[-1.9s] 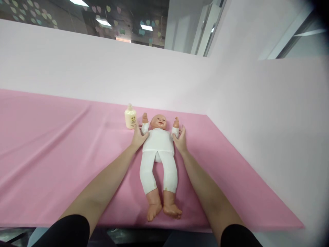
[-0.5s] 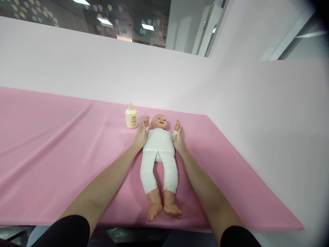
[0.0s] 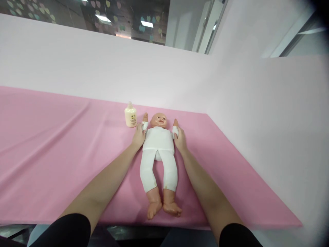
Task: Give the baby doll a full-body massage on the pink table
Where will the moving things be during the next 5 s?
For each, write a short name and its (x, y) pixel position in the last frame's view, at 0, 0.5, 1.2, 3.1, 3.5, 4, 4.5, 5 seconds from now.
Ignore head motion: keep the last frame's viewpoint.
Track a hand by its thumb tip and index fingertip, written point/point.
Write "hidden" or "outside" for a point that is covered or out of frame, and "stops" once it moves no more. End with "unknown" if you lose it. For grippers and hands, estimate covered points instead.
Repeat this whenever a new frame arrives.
left hand: (145, 130)/(144, 123) (146, 131)/(144, 127) (152, 134)/(147, 123) (146, 131)/(144, 124) (146, 131)/(144, 127) (146, 131)/(143, 125) (152, 133)/(144, 122) (154, 139)/(151, 136)

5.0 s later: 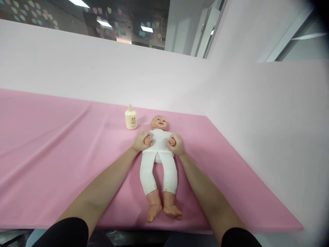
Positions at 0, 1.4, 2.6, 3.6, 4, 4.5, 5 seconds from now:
left hand: (154, 141)/(151, 138) (149, 133)/(145, 124) (145, 134)/(143, 129) (152, 140)/(150, 137) (148, 133)/(142, 122) (144, 133)/(143, 126) (145, 134)/(143, 129)
right hand: (168, 141)/(171, 141) (171, 136)/(180, 128) (174, 136)/(174, 131) (170, 139)/(171, 139) (174, 135)/(180, 127) (176, 135)/(178, 129) (175, 136)/(176, 131)

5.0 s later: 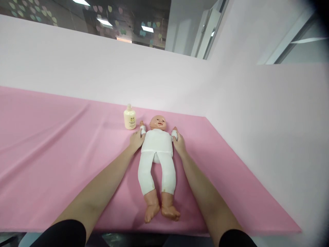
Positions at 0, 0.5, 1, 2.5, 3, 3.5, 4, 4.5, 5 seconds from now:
left hand: (144, 133)/(142, 129) (149, 134)/(141, 123) (151, 137)/(147, 133) (145, 135)/(141, 123) (151, 137)/(148, 135) (144, 133)/(141, 122) (144, 134)/(143, 128) stops
right hand: (174, 137)/(175, 131) (172, 136)/(180, 129) (169, 139)/(171, 138) (173, 136)/(183, 127) (170, 139)/(174, 130) (173, 137)/(175, 127) (175, 136)/(175, 128) (175, 136)/(175, 131) (174, 137)/(175, 132)

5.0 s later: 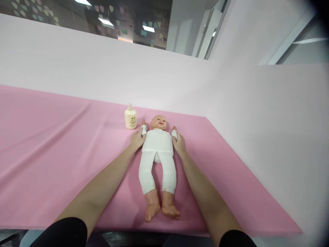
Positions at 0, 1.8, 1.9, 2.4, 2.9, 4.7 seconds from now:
left hand: (144, 135)/(143, 128) (144, 134)/(144, 126) (144, 134)/(144, 127) (145, 134)/(144, 129) (147, 134)/(142, 123) (123, 127)/(126, 125)

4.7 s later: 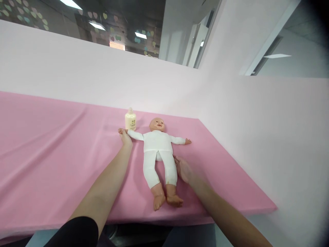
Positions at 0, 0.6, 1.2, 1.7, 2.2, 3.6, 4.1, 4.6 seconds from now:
left hand: (123, 130)/(126, 128) (131, 127)/(130, 126) (152, 142)/(156, 136) (150, 135)/(149, 130) (130, 128)/(129, 126) (151, 138)/(151, 133) (135, 128)/(133, 125) (134, 128)/(133, 126)

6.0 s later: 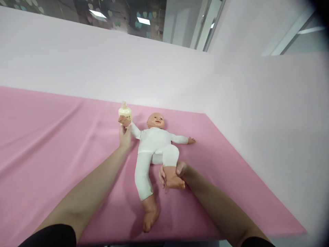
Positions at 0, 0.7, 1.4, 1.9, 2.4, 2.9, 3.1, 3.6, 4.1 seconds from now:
left hand: (130, 125)/(129, 123) (133, 126)/(133, 124) (152, 140)/(154, 136) (121, 125)/(123, 123) (121, 126)/(123, 125) (150, 138)/(150, 132) (151, 140)/(155, 135) (139, 128)/(138, 123) (123, 125)/(124, 125)
right hand: (179, 172)/(165, 176) (181, 162)/(168, 170) (174, 143)/(168, 152) unknown

